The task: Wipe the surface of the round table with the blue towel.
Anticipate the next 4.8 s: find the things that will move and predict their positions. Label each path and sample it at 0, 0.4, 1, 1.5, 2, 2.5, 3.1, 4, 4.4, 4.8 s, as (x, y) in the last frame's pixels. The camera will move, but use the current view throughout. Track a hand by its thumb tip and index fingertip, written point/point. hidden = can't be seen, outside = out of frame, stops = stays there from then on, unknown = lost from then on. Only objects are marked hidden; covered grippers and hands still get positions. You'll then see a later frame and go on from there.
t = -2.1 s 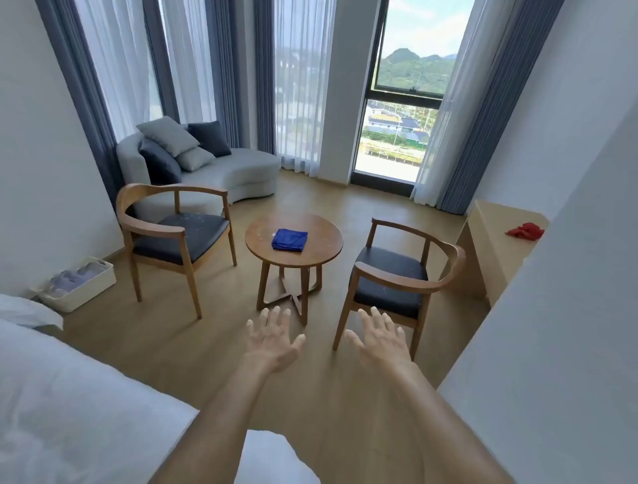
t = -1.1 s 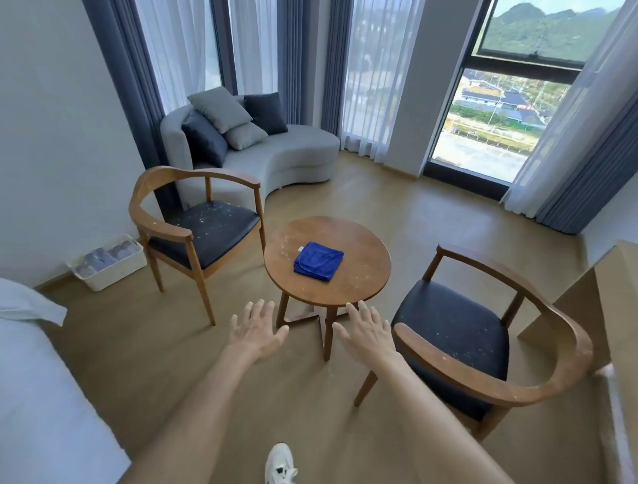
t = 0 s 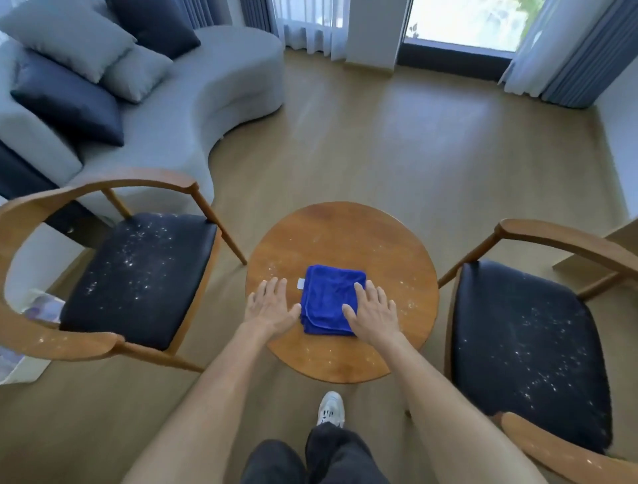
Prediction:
blue towel: (332, 299) (332, 299) (335, 302) (339, 266) (329, 274) (340, 290) (413, 315) (409, 281) (365, 287) (430, 340)
left hand: (297, 300)/(282, 274) (317, 284)/(312, 260) (319, 272)/(322, 262) (313, 244)/(322, 242) (307, 260)/(304, 264) (309, 266)/(306, 271) (334, 295)/(333, 277) (338, 286)/(323, 275) (337, 285)/(322, 277) (333, 295)/(326, 267)
right hand: (346, 302)/(359, 281) (347, 288)/(360, 273) (359, 278)/(356, 264) (369, 253)/(363, 248) (344, 282)/(337, 270) (330, 288)/(345, 277) (403, 304)/(418, 293) (397, 277)/(406, 264) (355, 280)/(364, 266) (419, 328)/(434, 320)

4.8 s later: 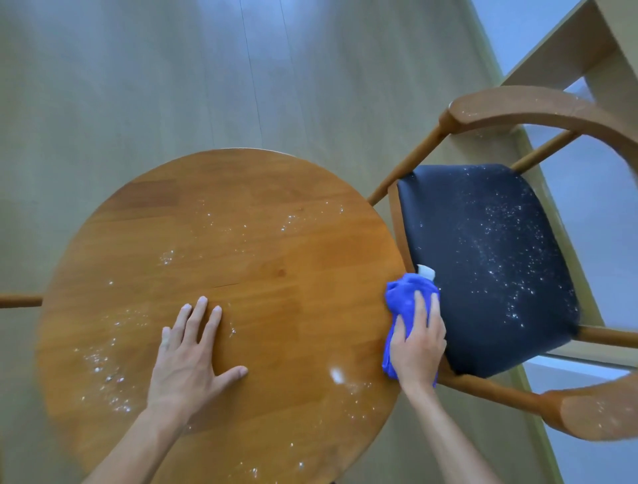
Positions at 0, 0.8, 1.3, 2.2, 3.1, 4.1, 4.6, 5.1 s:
blue towel: (412, 324) (269, 323) (392, 374) (339, 362) (249, 430) (85, 401) (179, 351) (186, 341)
left hand: (251, 362)/(213, 303) (168, 369)/(166, 321) (213, 362)/(217, 321) (209, 365)/(219, 320) (221, 405)/(211, 368) (102, 393)/(82, 359) (190, 361)/(184, 318) (215, 339)/(197, 301)
right hand: (397, 322)/(411, 299) (242, 326)/(260, 292) (379, 377)/(388, 348) (316, 356)/(334, 327) (304, 397)/(303, 363) (321, 373)/(325, 340) stops

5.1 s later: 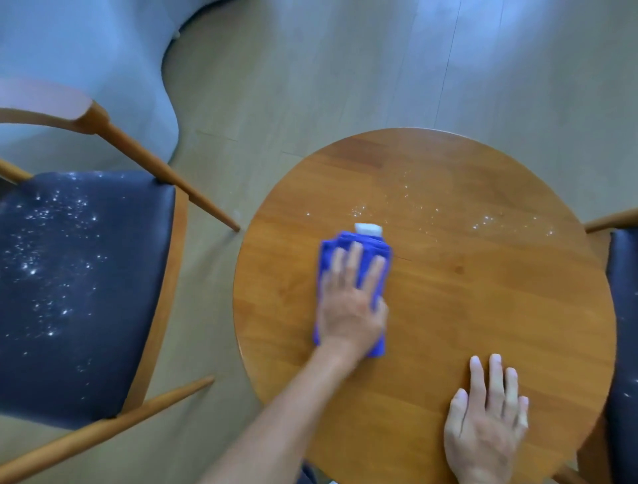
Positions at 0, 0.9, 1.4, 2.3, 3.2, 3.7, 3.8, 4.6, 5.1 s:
blue towel: (353, 291) (389, 334) (349, 302) (523, 240) (599, 289) (380, 281) (448, 325) (337, 309) (259, 230)
left hand: (378, 302)/(376, 260) (390, 349)/(416, 320) (322, 276)/(323, 248) (312, 254)/(305, 224) (311, 255)/(302, 225) (310, 254)/(302, 224) (310, 254)/(303, 223) (376, 351)/(367, 295) (265, 245)/(275, 217)
right hand: (467, 391)/(480, 361) (464, 391)/(480, 361) (340, 297)/(363, 264) (501, 239)/(515, 210) (577, 271)/(608, 255) (368, 293)/(357, 266) (433, 340)/(423, 309) (451, 299)/(454, 284) (432, 308)/(457, 292)

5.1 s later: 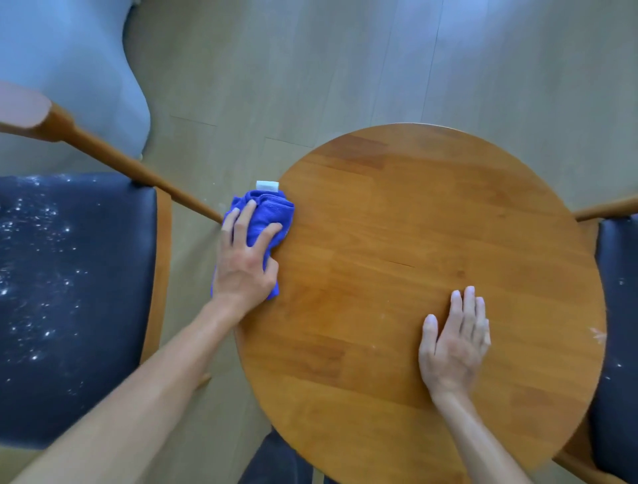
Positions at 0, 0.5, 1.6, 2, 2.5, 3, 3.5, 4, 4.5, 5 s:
blue towel: (254, 242) (368, 293) (434, 320) (602, 357) (404, 231) (327, 166) (571, 339) (417, 338) (467, 337) (489, 314)
left hand: (262, 258)/(270, 228) (366, 332)/(394, 306) (363, 284)/(361, 254) (365, 284)/(360, 250) (350, 271)/(354, 247) (346, 273)/(352, 248) (348, 276)/(355, 248) (351, 294)/(353, 265) (445, 320)/(477, 249) (507, 277)/(521, 268)
right hand: (435, 316)/(457, 296) (451, 324)/(456, 296) (395, 325)/(395, 292) (624, 325)/outside (385, 251)/(378, 221) (317, 183)/(308, 156) (547, 323)/(579, 315) (418, 357)/(437, 328) (502, 326)/(494, 340) (507, 305)/(489, 301)

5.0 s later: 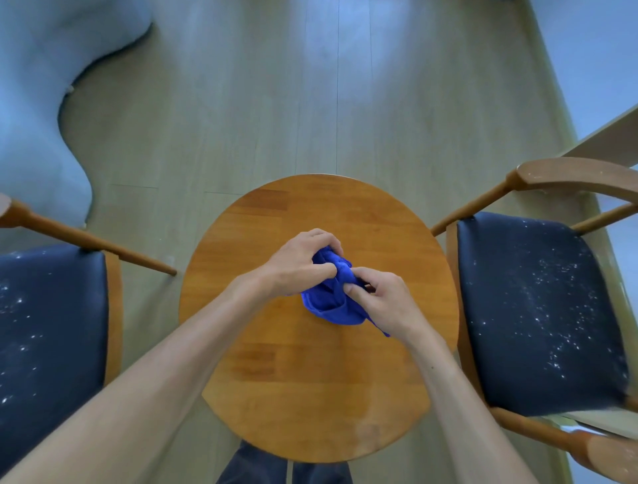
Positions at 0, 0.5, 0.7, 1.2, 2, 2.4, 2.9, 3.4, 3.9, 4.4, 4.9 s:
blue towel: (334, 291) (328, 291) (330, 267) (338, 218) (316, 312) (345, 303) (304, 355) (354, 392) (411, 409) (225, 369) (369, 227)
left hand: (331, 267)/(345, 260) (332, 259)/(344, 267) (312, 238)/(328, 244) (290, 193)/(305, 192) (281, 272)/(285, 264) (253, 288)/(255, 282) (244, 293)/(250, 278) (249, 295)/(250, 275) (243, 322)/(244, 303) (193, 300)/(194, 285) (237, 274)/(237, 249)
right hand: (347, 285)/(337, 285) (347, 297)/(340, 288) (381, 280)/(365, 267) (393, 212)/(380, 195) (363, 296)/(356, 284) (332, 330)/(342, 304) (279, 370)/(286, 331) (324, 381)/(346, 354) (400, 403)/(410, 380) (193, 392)/(188, 358) (347, 218)/(369, 201)

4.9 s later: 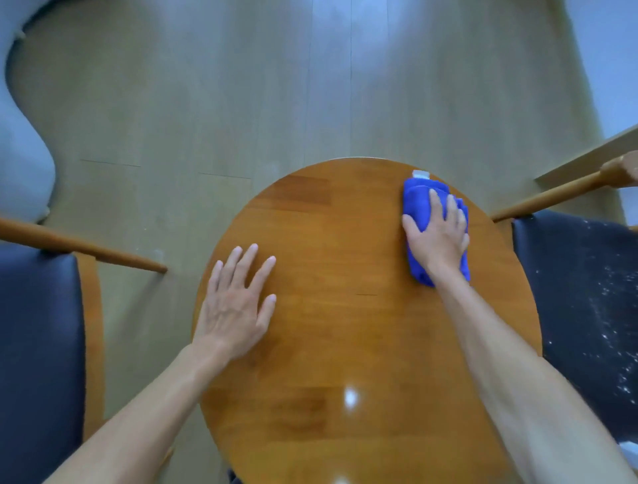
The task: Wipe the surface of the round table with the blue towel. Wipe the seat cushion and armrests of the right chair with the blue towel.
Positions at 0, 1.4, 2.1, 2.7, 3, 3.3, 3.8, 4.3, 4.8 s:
blue towel: (435, 230) outside outside outside outside outside (613, 232) (563, 236) outside
left hand: (271, 294)/(268, 258) (382, 349)/(383, 308) outside outside outside outside/(610, 279) (580, 270)/(560, 248) (571, 272)/(545, 256) (563, 267)/(550, 246)
right hand: (407, 217)/(434, 195) outside/(394, 436) outside outside outside outside (605, 232)/(610, 204) (567, 252)/(553, 229) outside

